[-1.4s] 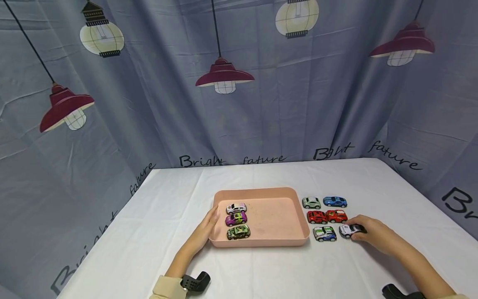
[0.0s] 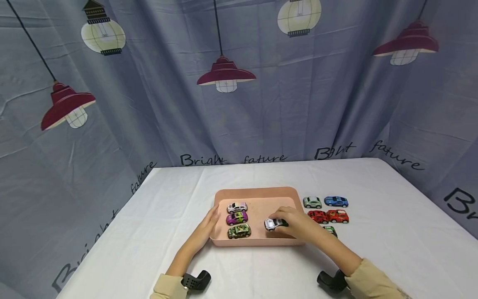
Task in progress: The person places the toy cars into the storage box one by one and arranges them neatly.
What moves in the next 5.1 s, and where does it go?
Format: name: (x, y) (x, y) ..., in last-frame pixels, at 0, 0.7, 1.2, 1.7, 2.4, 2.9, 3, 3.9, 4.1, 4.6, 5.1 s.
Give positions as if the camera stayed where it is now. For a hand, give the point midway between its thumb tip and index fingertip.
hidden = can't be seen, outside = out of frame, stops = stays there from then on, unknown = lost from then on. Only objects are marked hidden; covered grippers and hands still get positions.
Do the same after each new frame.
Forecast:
white and black toy car: (276, 224) (264, 230) stops
orange-red toy car with yellow markings: (338, 217) (338, 217) (338, 217) (338, 217) (338, 217) (338, 217) (338, 217) (337, 215) (339, 215) (335, 211) (317, 213)
right hand: (279, 224) (266, 231) (267, 229) (277, 221) (308, 213) (337, 212) (340, 213) (341, 216) (341, 216) (337, 212) (320, 212)

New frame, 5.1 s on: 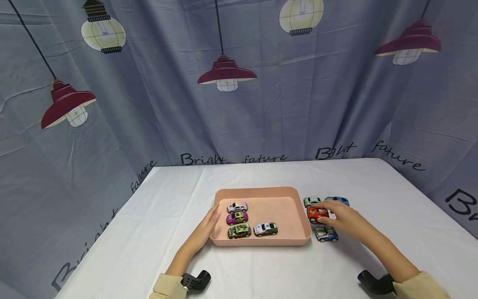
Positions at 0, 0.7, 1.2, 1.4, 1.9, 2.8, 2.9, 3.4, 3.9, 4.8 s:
orange-red toy car with yellow markings: (318, 213) (284, 209) (267, 210) (263, 213) stops
right hand: (321, 213) (287, 210) (269, 210) (266, 212) (264, 213) (279, 205) (282, 205) (307, 199) (330, 194) (339, 201)

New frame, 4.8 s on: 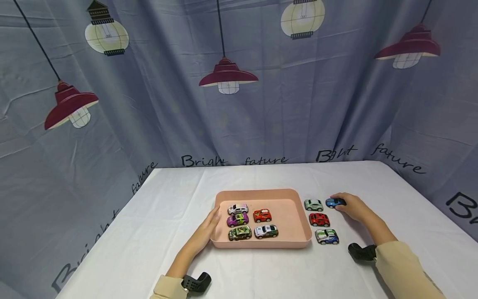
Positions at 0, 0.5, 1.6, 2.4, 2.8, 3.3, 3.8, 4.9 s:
blue toy car: (336, 203) (335, 201) (293, 199) (262, 201) stops
right hand: (339, 204) (339, 202) (297, 199) (265, 203) (263, 204) (263, 202) (267, 195) (321, 225)

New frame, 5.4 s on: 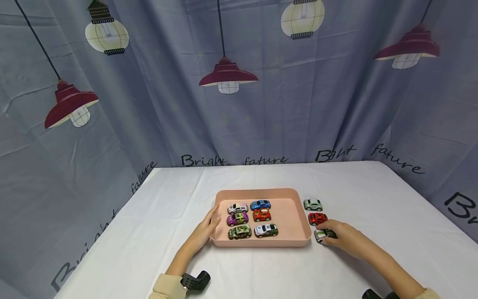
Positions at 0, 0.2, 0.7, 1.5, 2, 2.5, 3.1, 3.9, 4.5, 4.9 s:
white, green and blue toy car: (325, 236) (325, 236) (323, 224) (290, 223) (289, 228) stops
red toy car with black windows: (318, 218) (318, 218) (318, 218) (318, 218) (318, 218) (318, 218) (318, 218) (317, 219) (318, 215) (313, 205)
right hand: (325, 235) (325, 237) (323, 225) (291, 224) (291, 229) (292, 226) (304, 210) (320, 215) (322, 216) (317, 205)

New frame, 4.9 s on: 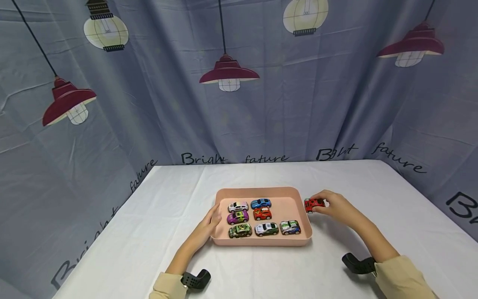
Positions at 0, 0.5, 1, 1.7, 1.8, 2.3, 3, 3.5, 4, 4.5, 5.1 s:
red toy car with black windows: (314, 204) (294, 199) (285, 210) stops
pale green toy car: (315, 203) (315, 203) (315, 203) (315, 203) (315, 203) (315, 203) (314, 203) (317, 202) (316, 197) (297, 196) (282, 199)
right hand: (318, 204) (299, 198) (289, 209) (289, 208) (290, 205) (309, 191) (315, 202) (319, 202) (319, 197) (300, 195) (286, 199)

